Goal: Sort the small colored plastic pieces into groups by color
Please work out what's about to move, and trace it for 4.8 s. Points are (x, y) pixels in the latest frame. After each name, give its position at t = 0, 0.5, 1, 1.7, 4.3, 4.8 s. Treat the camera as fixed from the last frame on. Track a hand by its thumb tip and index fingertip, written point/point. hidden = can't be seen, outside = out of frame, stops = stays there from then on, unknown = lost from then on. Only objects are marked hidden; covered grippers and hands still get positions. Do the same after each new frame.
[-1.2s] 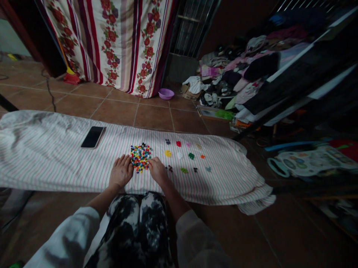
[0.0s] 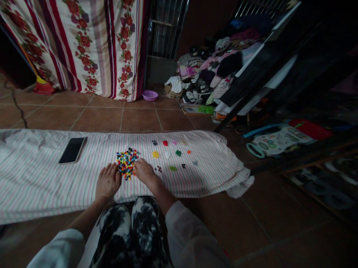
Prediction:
small orange plastic piece: hidden hidden (138, 167) (137, 170) (194, 154) (191, 151)
left hand: (119, 174)/(119, 167) (119, 175)/(119, 168) (118, 173)/(119, 166) (119, 173)/(119, 166) (130, 184)/(116, 175) (125, 186)/(111, 175)
right hand: (135, 168)/(134, 167) (136, 166)/(136, 166) (140, 168)/(135, 163) (139, 169)/(136, 167) (196, 156)/(193, 152) (193, 152)/(191, 151)

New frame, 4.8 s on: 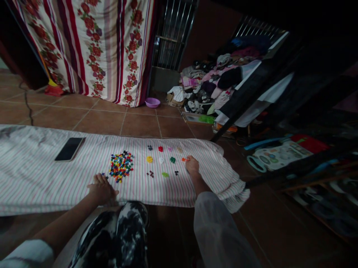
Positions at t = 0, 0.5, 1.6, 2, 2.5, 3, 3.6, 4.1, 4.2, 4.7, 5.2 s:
small orange plastic piece: hidden hidden hidden (130, 175) (133, 174) (174, 168) (187, 161) (185, 160) (186, 160) (185, 161) hidden

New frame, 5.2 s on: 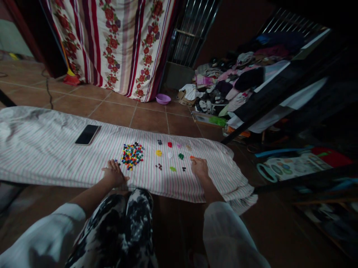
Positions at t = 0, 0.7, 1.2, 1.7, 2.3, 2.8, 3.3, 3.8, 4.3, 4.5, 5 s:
small orange plastic piece: hidden hidden hidden hidden (137, 162) (139, 163) (160, 161) (194, 159) stops
right hand: (194, 162)/(190, 160) (145, 164)/(140, 160) (137, 166)/(135, 163) (138, 164)/(135, 163) (137, 165)/(136, 164) (140, 167)/(138, 164) (161, 163)/(158, 160) (197, 161)/(193, 157) stops

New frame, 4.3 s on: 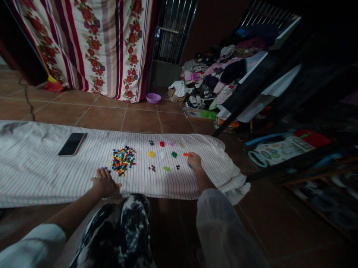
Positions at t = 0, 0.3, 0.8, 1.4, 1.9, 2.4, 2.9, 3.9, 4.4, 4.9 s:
right hand: (189, 157)/(187, 154) (191, 159)/(188, 154) (191, 157)/(189, 153) (134, 173)/(128, 167) (135, 172)/(133, 162) stops

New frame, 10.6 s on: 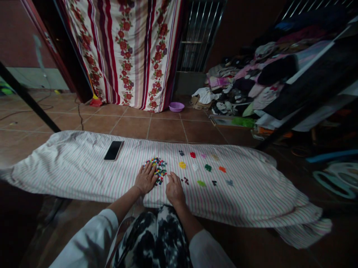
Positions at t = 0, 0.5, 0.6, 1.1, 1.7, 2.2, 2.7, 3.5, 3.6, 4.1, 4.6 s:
left hand: (156, 176)/(156, 166) (161, 172)/(161, 162) (162, 173)/(162, 163) (155, 177)/(157, 168) (143, 177)/(140, 168) stops
right hand: (170, 183)/(167, 175) (170, 183)/(166, 175) (171, 183)/(167, 176) (171, 182)/(167, 175) (170, 183)/(167, 176) (170, 183)/(166, 176) (164, 176)/(161, 173) (159, 171)/(156, 169) (158, 171)/(156, 169) (158, 171)/(157, 169) (161, 172)/(158, 168)

